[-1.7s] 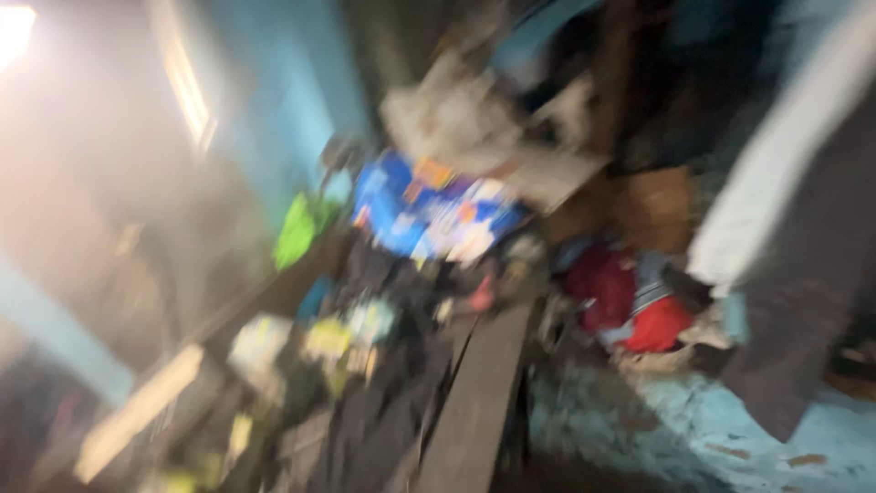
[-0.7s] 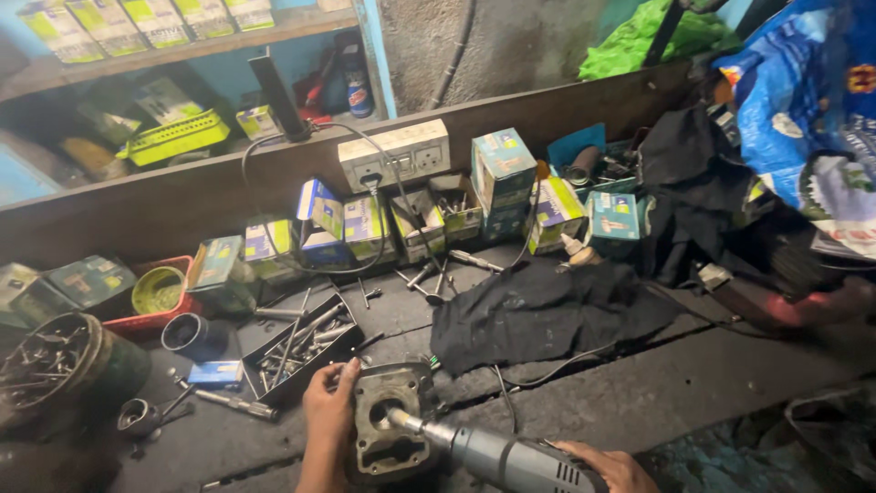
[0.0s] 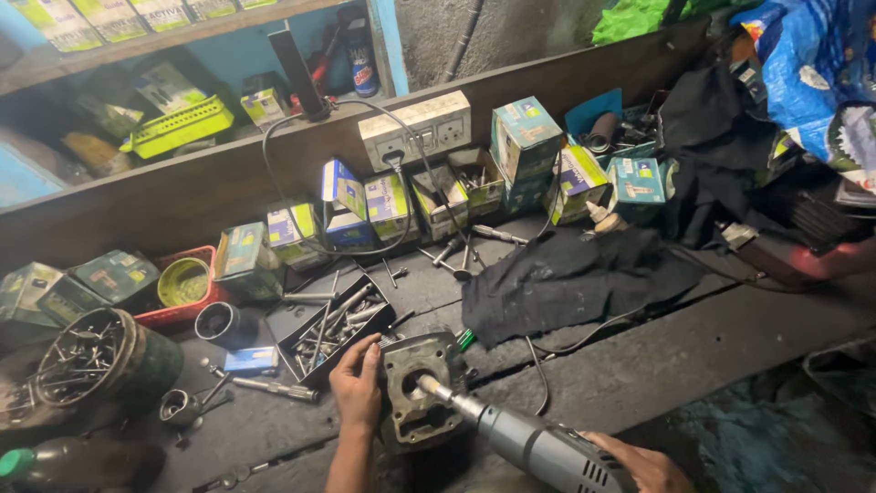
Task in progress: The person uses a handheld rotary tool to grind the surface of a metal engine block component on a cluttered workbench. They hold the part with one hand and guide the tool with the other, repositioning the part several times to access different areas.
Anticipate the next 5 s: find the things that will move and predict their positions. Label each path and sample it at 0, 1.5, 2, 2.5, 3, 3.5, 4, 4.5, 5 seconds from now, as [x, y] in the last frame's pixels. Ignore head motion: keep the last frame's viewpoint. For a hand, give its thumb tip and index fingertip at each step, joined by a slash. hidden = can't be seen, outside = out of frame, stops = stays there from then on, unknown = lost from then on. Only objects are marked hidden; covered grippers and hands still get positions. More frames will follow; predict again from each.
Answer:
finned metal engine cylinder head: [423, 390] [436, 383] [435, 386] [437, 384] [431, 387] [429, 387] [431, 389] [435, 392] [441, 391]
gray corded rotary grinder: [537, 446] [536, 460] [533, 458] [525, 468] [542, 448] [531, 463] [544, 450] [539, 457] [556, 454]
left hand: [376, 341]/[379, 331] [399, 341]/[396, 326] [397, 345]/[393, 330] [397, 340]/[394, 328] [385, 348]/[379, 337] [379, 352]/[375, 342] [383, 354]/[377, 344] [385, 358]/[377, 348] [397, 354]/[389, 341]
right hand: [602, 471]/[592, 429] [616, 488]/[598, 446] [603, 480]/[595, 437] [604, 490]/[586, 450] [608, 473]/[596, 433] [601, 480]/[583, 444] [604, 473]/[592, 439] stops

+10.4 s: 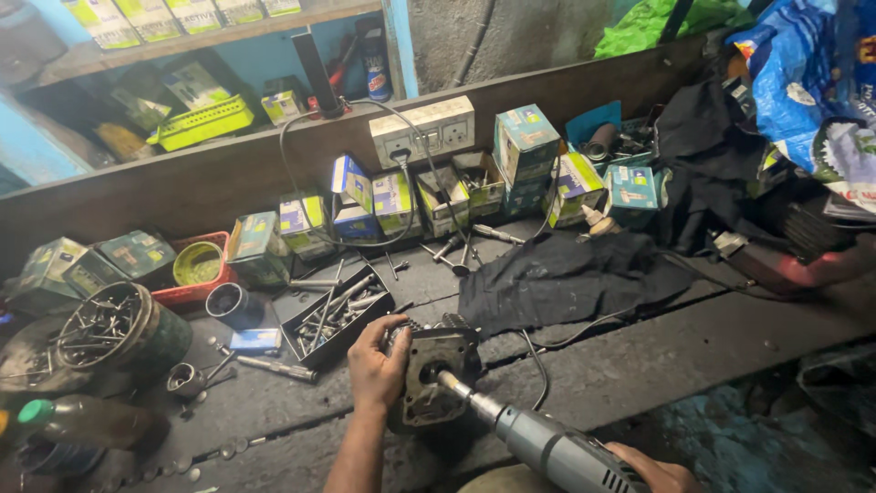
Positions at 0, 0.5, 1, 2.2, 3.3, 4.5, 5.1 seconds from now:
finned metal engine cylinder head: [437, 373] [436, 372] [424, 377] [425, 378] [437, 403] [433, 381] [415, 356]
gray corded rotary grinder: [552, 446] [549, 445] [532, 437] [535, 437] [524, 461] [528, 423] [531, 436]
left hand: [406, 331]/[400, 319] [402, 330]/[397, 319] [379, 343]/[374, 335] [380, 346]/[373, 339] [391, 411]/[406, 417] [400, 362]/[400, 376] [385, 351]/[377, 373]
right hand: [616, 469]/[599, 435] [614, 462]/[597, 433] [590, 470]/[583, 426] [593, 463]/[584, 423] outside/[582, 441] [590, 480]/[575, 406] [578, 477]/[577, 420]

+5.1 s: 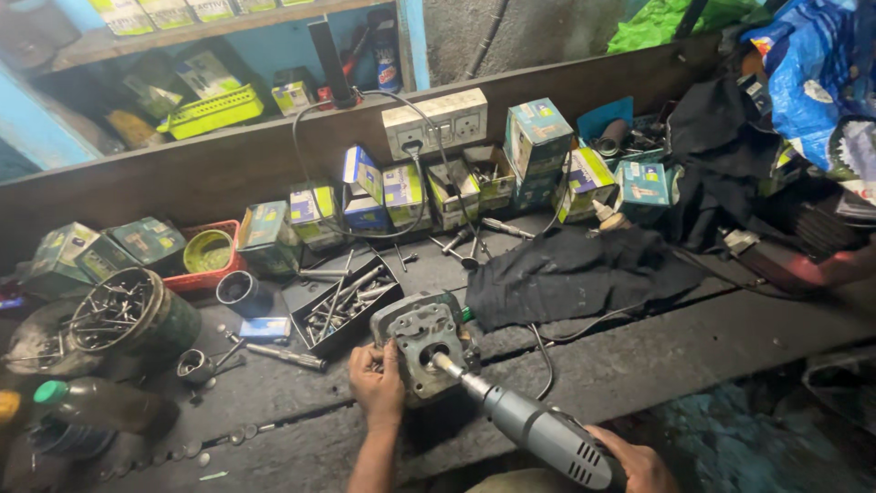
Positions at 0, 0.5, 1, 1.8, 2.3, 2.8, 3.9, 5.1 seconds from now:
finned metal engine cylinder head: [423, 348] [429, 346] [431, 347] [430, 349] [430, 349] [442, 343] [419, 346] [420, 344]
gray corded rotary grinder: [537, 429] [532, 430] [531, 443] [538, 437] [542, 438] [526, 463] [532, 426] [530, 429]
left hand: [392, 342]/[384, 363] [400, 344]/[390, 363] [401, 345]/[392, 364] [402, 350]/[393, 371] [402, 350]/[392, 368] [417, 346]/[403, 364] [391, 340]/[378, 360] [389, 335]/[383, 342]
right hand: [583, 470]/[583, 414] [589, 459]/[577, 417] [603, 468]/[584, 435] [597, 464]/[584, 430] [608, 463]/[594, 429] [592, 477]/[574, 442] [588, 456]/[579, 412] [594, 450]/[577, 415]

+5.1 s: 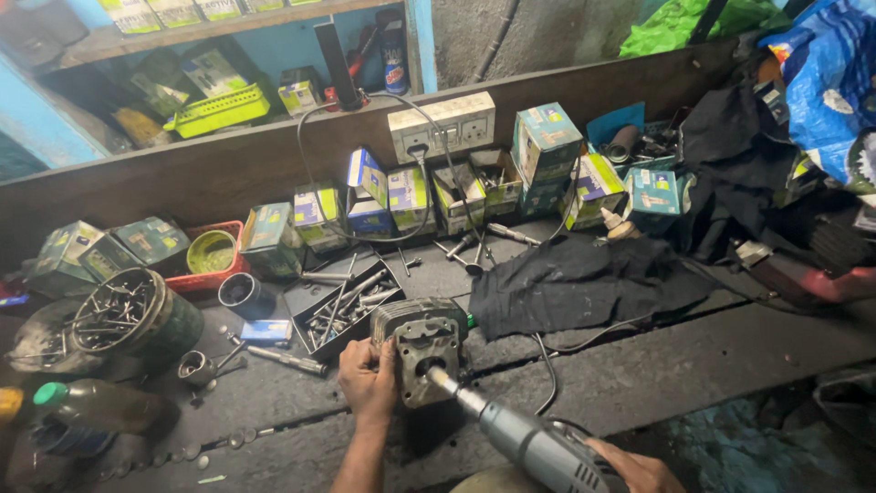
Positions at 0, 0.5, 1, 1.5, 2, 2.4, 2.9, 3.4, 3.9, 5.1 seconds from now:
finned metal engine cylinder head: [422, 351] [421, 350] [420, 349] [424, 349] [425, 350] [426, 350] [424, 349] [436, 341] [445, 343] [433, 345]
gray corded rotary grinder: [532, 440] [533, 437] [519, 457] [537, 436] [532, 434] [528, 440] [535, 437] [527, 461] [549, 440] [547, 431]
left hand: [391, 341]/[385, 347] [390, 337]/[381, 356] [388, 336]/[378, 355] [394, 339]/[385, 356] [395, 344]/[389, 352] [396, 342]/[388, 354] [391, 337]/[384, 352] [411, 319]/[392, 336] [420, 325]/[400, 337] [411, 327]/[396, 348]
right hand: [598, 464]/[581, 427] [593, 465]/[583, 424] [580, 476]/[566, 436] [593, 462]/[585, 420] [596, 463]/[585, 421] [588, 464]/[579, 424] [600, 461]/[589, 424] [594, 476]/[578, 442] [611, 469]/[601, 433] [605, 467]/[598, 422]

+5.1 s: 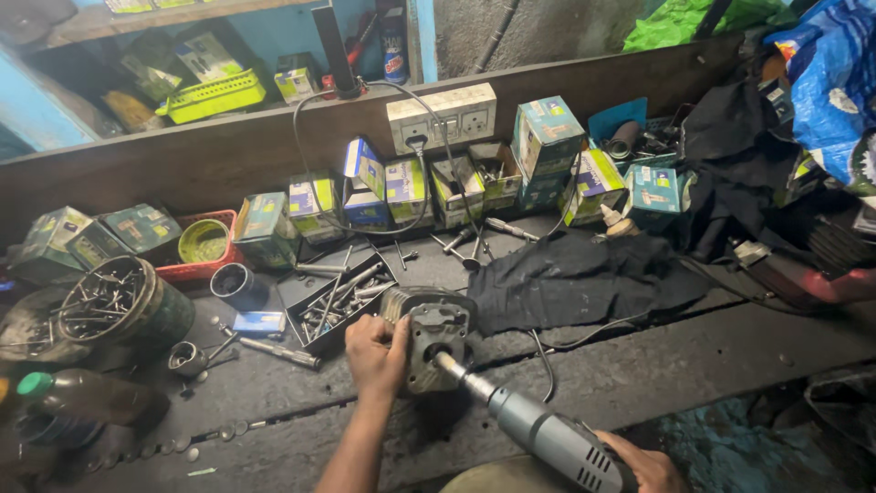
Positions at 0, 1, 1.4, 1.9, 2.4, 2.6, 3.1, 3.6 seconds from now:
finned metal engine cylinder head: [428, 340] [421, 343] [434, 344] [416, 358] [432, 349] [451, 354] [448, 346] [449, 316]
gray corded rotary grinder: [541, 427] [530, 420] [546, 417] [520, 387] [537, 404] [547, 403] [546, 404] [539, 313]
left hand: [407, 321]/[391, 342] [393, 328]/[382, 350] [421, 326]/[404, 344] [398, 316]/[378, 336] [414, 295]/[395, 314] [459, 295]/[434, 300] [457, 331]/[427, 302] [450, 298]/[417, 271]
right hand: [598, 464]/[592, 419] [584, 466]/[581, 414] [595, 469]/[592, 402] [578, 438]/[564, 386] [579, 459]/[586, 393] [587, 455]/[594, 389] [589, 464]/[591, 390] [575, 343]/[590, 326]

